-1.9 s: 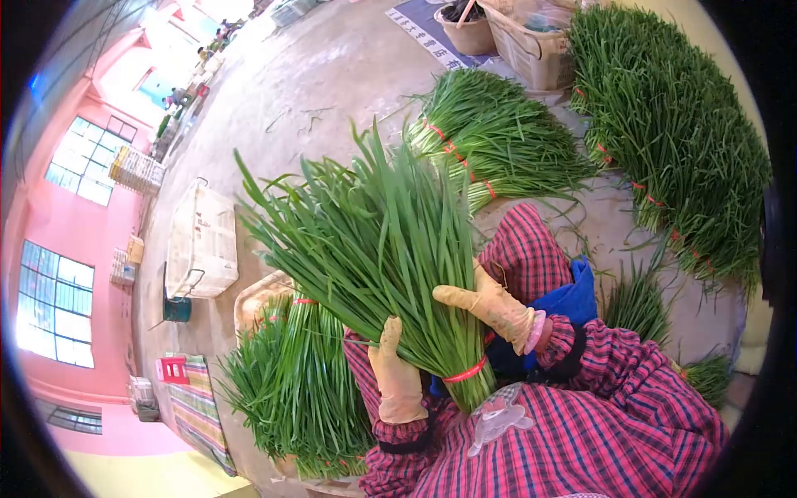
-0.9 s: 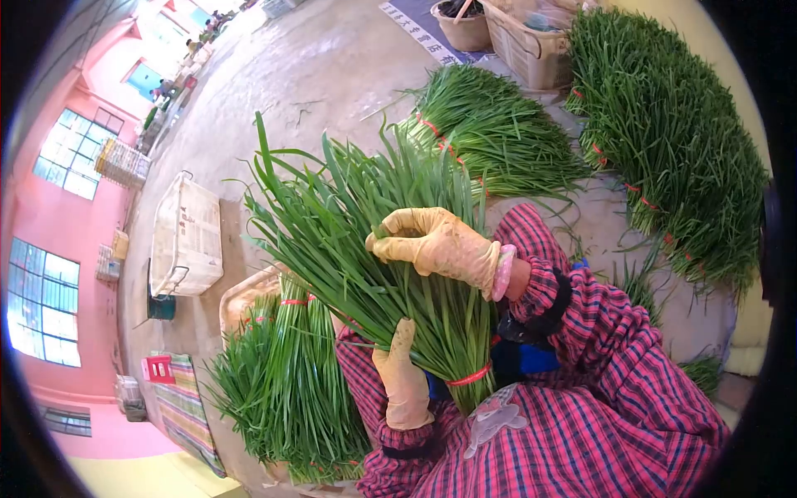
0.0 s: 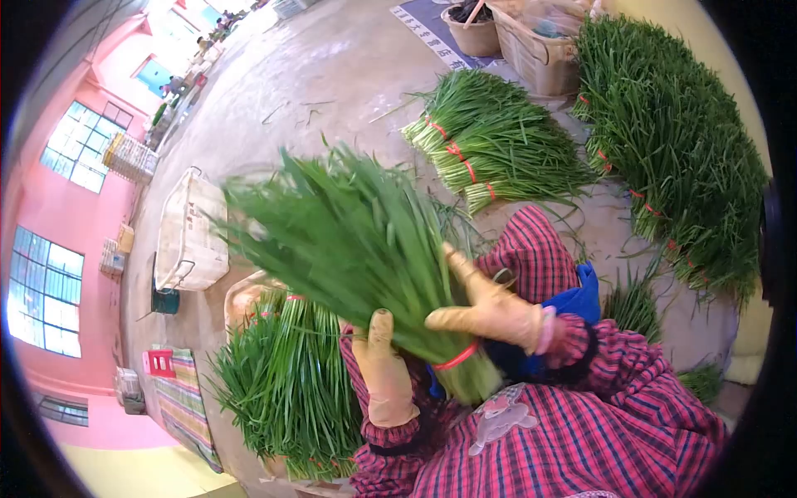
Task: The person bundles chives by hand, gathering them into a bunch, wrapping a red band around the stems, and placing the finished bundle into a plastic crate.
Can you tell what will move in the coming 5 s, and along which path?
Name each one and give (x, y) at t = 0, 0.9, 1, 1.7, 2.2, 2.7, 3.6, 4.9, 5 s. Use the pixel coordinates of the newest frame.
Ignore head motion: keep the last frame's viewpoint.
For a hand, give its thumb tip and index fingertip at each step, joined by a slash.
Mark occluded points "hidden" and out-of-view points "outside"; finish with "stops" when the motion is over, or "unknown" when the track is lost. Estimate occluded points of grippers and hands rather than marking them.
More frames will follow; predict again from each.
chive bundle with red band: (374, 268) (400, 253) (404, 255) (402, 259) (402, 255) (397, 265) (408, 259) (378, 217) (373, 209)
left hand: (380, 314)/(373, 295) (388, 305)/(376, 286) (385, 312)/(373, 295) (400, 315)/(389, 299) (400, 308)/(390, 296) (405, 308)/(400, 295) (416, 309)/(408, 293) (362, 275)/(358, 256) (338, 273)/(336, 253)
right hand: (431, 318)/(443, 245) (438, 274)/(438, 249) (446, 269)/(443, 250) (451, 256)/(455, 237) (477, 215)/(498, 167) (403, 245)/(396, 226) (386, 195)/(373, 181) (473, 134)/(457, 104) (512, 94)/(491, 70)

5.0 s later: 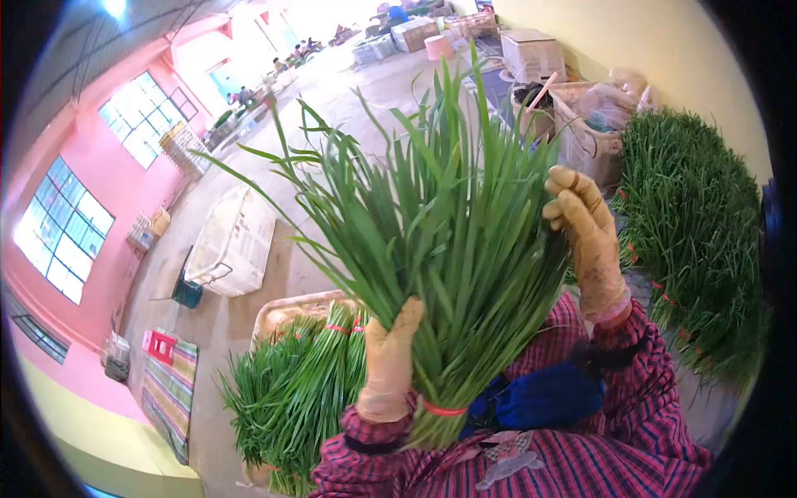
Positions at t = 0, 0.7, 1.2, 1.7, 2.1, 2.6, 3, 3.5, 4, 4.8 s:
chive bundle with red band: (451, 261) (446, 401) (436, 403) (349, 363) (384, 339) (391, 336) (370, 333) (396, 331) (384, 324) (420, 299)
left hand: (413, 304)/(413, 289) (405, 445)/(407, 421) (390, 440)/(391, 426) (294, 379)/(321, 367) (329, 364)/(343, 346) (353, 362)/(353, 341) (338, 356)/(342, 337) (363, 361)/(368, 337) (338, 332)/(361, 311) (447, 319)/(401, 270)
right hand: (565, 195)/(554, 174) (420, 296)/(397, 298) (499, 223)/(485, 214) (537, 260)/(524, 267) (422, 343)/(404, 348) (434, 329)/(435, 322) (476, 328)/(471, 316) (442, 360)/(441, 336) (476, 384)/(435, 388) (415, 284)/(388, 250)

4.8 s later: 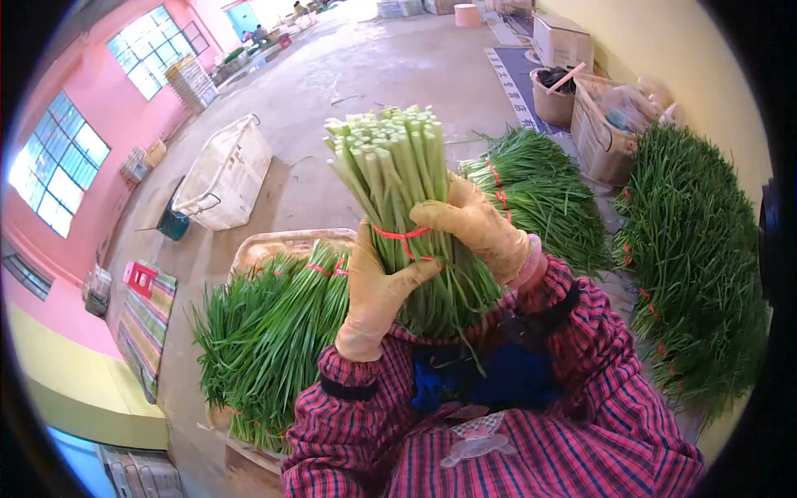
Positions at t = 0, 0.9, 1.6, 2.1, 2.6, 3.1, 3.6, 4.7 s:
chive bundle with red band: (417, 237) (385, 257) (382, 269) (399, 300) (415, 301) (397, 224) (172, 305) (198, 367)
left hand: (442, 265)/(400, 205) (404, 298)/(357, 251) (397, 299)/(356, 259) (388, 325)/(372, 285) (305, 307)/(288, 272) (211, 414)/(206, 406) (226, 403)/(231, 406) (198, 406)/(186, 405)
right hand: (417, 214)/(391, 176) (409, 302)/(412, 233) (394, 317)/(402, 248) (408, 312)/(417, 267) (440, 275)/(428, 257) (412, 249)/(410, 199) (179, 287)/(154, 273) (208, 373)/(198, 376)

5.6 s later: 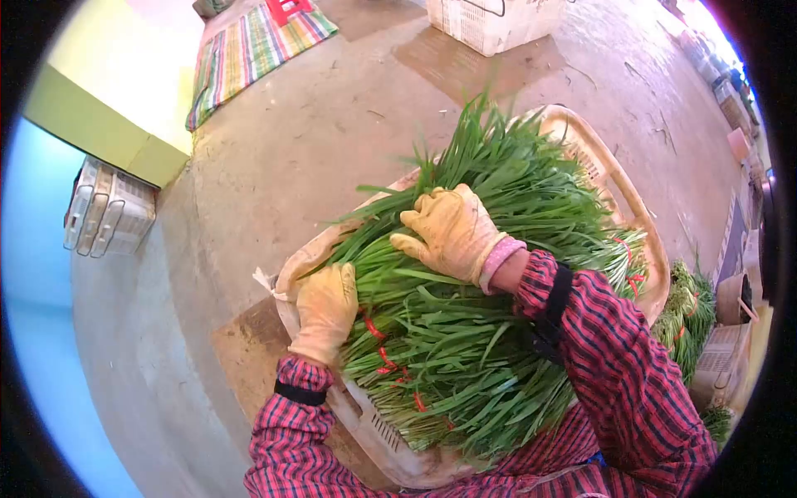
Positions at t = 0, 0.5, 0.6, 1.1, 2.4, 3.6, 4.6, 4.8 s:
chive bundle with red band: (417, 224) (421, 220) (424, 219) (446, 208) (463, 193) (464, 209) (420, 210) (410, 204)
left hand: (352, 266)/(344, 279) (344, 265)/(337, 251) (343, 263)/(334, 248) (385, 211)/(377, 171) (456, 199)/(452, 180) (435, 182)/(436, 161) (352, 302)/(336, 255) (350, 301)/(333, 255)
right hand: (397, 243)/(417, 226) (415, 219)/(420, 183) (431, 224)/(438, 189) (439, 217)/(444, 194) (493, 225)/(481, 181) (673, 367)/(682, 344) (675, 378)/(667, 368) (677, 359)/(671, 347)

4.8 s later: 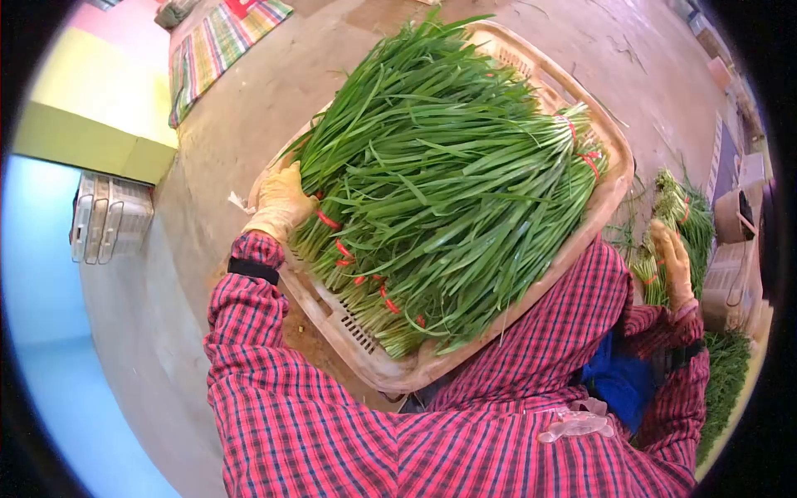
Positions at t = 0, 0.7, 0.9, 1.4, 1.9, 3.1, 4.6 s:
chive bundle with red band: (349, 112) (341, 132) (340, 133) (345, 142) (334, 135) (344, 123) (611, 158)
left hand: (311, 200)/(294, 165) (300, 178)/(296, 165) (297, 172)/(298, 165) (312, 170)/(309, 180) (315, 173)/(289, 150) (303, 177)/(303, 159) (677, 316)/(683, 303)
right hand: (664, 235)/(656, 226) (304, 162)/(309, 139) (304, 163)/(321, 144) (318, 157)/(334, 151) (337, 156)/(325, 127) (357, 124)/(354, 116) (698, 318)/(700, 282)

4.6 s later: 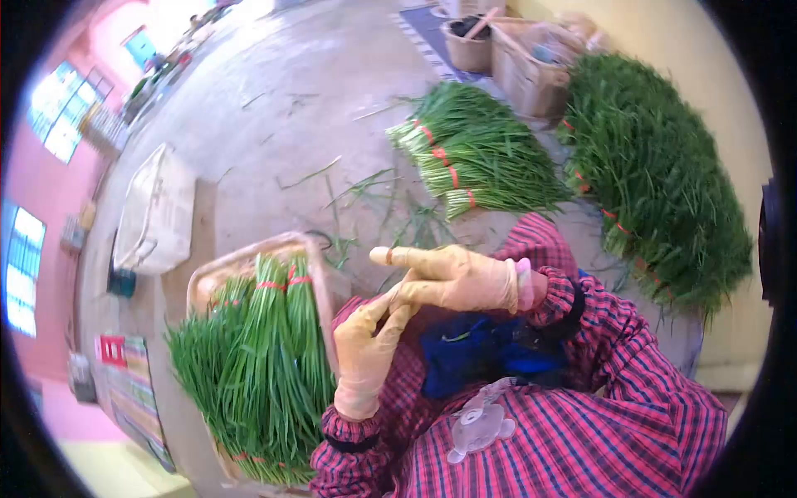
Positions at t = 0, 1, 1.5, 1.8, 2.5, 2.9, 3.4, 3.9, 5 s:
chive bundle with red band: (486, 147) (486, 147) (477, 148) (482, 131) (365, 245) (380, 245) (415, 244) (408, 241) (419, 246)
left hand: (406, 311)/(403, 287) (378, 233)/(366, 212) (376, 231)/(374, 219) (374, 238)/(372, 222) (341, 267)/(386, 241) (373, 326)/(356, 292) (377, 326)/(354, 297) (388, 321)/(356, 290) (399, 311)/(389, 296)
right hand: (407, 293)/(378, 257) (437, 163)/(428, 144) (437, 163)/(431, 155) (466, 142)/(461, 120) (493, 324)/(483, 270) (424, 294)/(421, 256) (439, 275)/(443, 243) (449, 275)/(442, 254) (416, 210)/(400, 182)

